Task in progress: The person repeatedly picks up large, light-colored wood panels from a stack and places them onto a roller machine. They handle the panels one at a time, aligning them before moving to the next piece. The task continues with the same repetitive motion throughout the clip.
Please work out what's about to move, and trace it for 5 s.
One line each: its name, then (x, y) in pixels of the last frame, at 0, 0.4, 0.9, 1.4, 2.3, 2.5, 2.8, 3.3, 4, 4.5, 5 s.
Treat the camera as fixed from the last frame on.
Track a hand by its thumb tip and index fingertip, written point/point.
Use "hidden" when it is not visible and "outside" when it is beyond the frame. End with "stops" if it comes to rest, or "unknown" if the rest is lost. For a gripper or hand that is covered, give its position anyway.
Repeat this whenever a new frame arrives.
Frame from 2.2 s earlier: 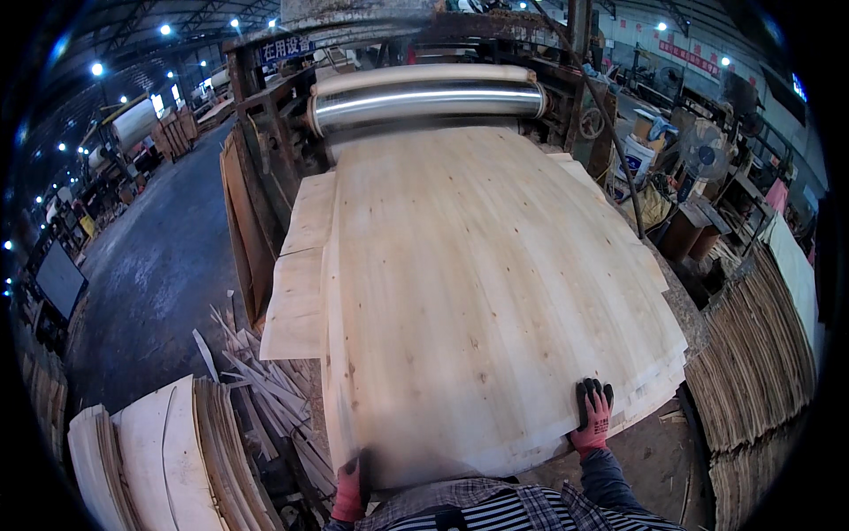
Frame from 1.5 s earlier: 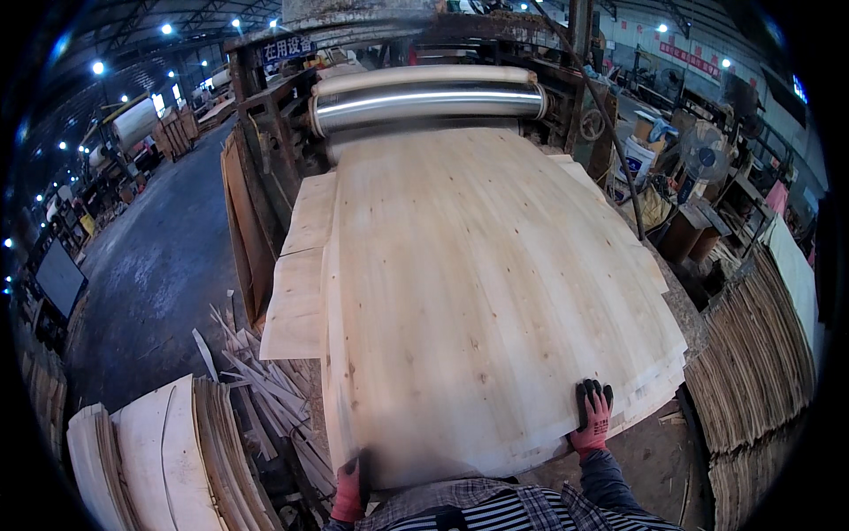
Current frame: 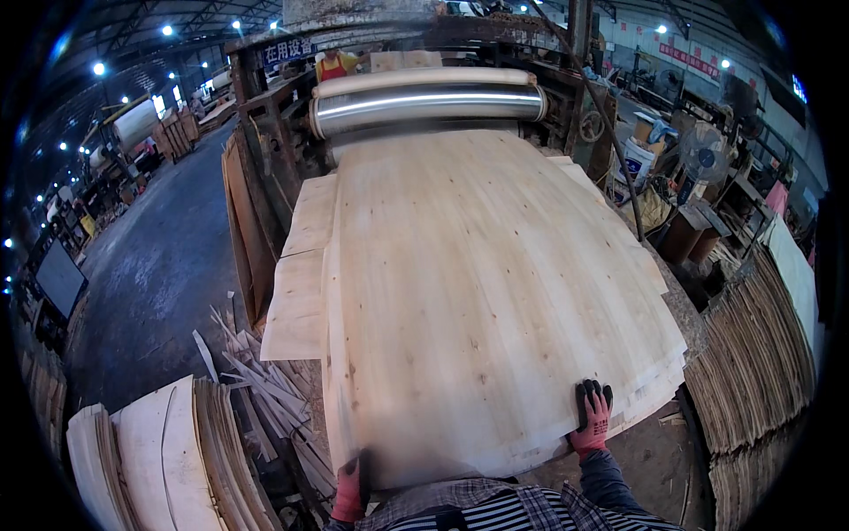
large pale wood veneer sheet: (479, 281) (479, 283) (479, 282) (478, 283) (476, 287) (476, 286) (477, 282) (482, 270) (470, 264) (476, 263) (479, 272)
left hand: (363, 453)/(372, 459) (363, 453)/(370, 457) (363, 453)/(369, 458) (363, 453)/(370, 457) (365, 466)/(361, 454) (366, 462)/(364, 457) (358, 462)/(352, 461) (346, 471)/(338, 471) (342, 487)/(331, 491) (347, 477)/(334, 481) (350, 467)/(337, 470)
right hand: (573, 423)/(585, 396) (573, 426)/(585, 396) (571, 425)/(585, 397) (572, 422)/(585, 396) (569, 423)/(584, 394) (570, 422)/(584, 394) (569, 424)/(581, 395) (565, 432)/(562, 399) (564, 413)/(553, 393) (565, 419)/(555, 404) (558, 439)/(553, 414)

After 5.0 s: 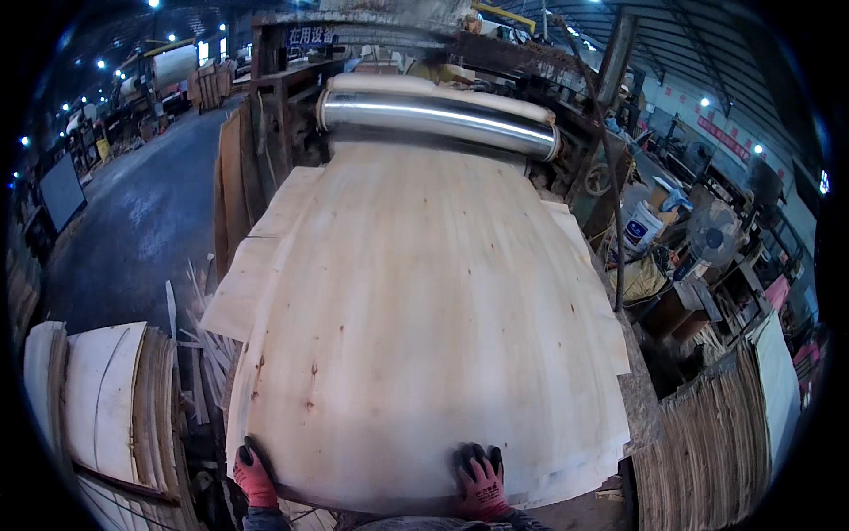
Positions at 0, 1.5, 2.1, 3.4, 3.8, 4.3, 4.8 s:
large pale wood veneer sheet: (424, 303) (390, 319) (402, 443) (522, 445) (486, 325) (515, 332) (618, 355)
left hand: (251, 450)/(239, 449) (244, 449)/(248, 444) outside outside/(318, 506) (527, 433)/(527, 435) (524, 472)/(523, 489) (538, 491)/(539, 500)
right hand: (456, 496)/(459, 469) (470, 495)/(474, 468) outside/(513, 520) (661, 514)/(651, 507) (632, 420)/(625, 418) (591, 478)/(586, 475) outside

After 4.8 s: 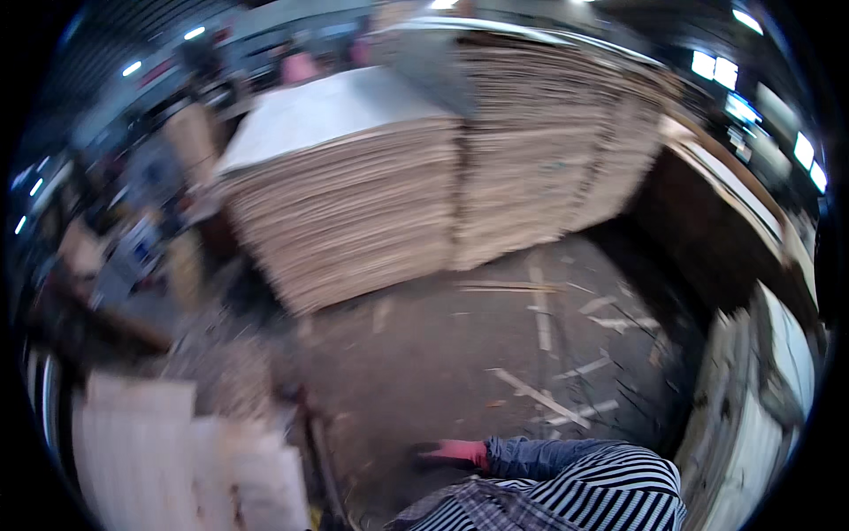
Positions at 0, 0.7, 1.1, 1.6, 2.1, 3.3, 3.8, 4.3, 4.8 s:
left hand: (308, 526)/(325, 512) (547, 298)/(544, 309) (655, 242)/(655, 246) (691, 242)/(688, 250) (764, 239)/(765, 244) (787, 252)/(786, 256) (797, 247)/(800, 253) (799, 251)/(800, 259) (799, 258)/(801, 264)
right hand: (418, 456)/(407, 453) (653, 301)/(645, 300) (704, 312)/(704, 316) (754, 249)/(754, 252) (806, 296)/(805, 299) (787, 274)/(796, 274) (793, 277)/(799, 273) (797, 270)/(805, 268) (799, 275)/(804, 268)

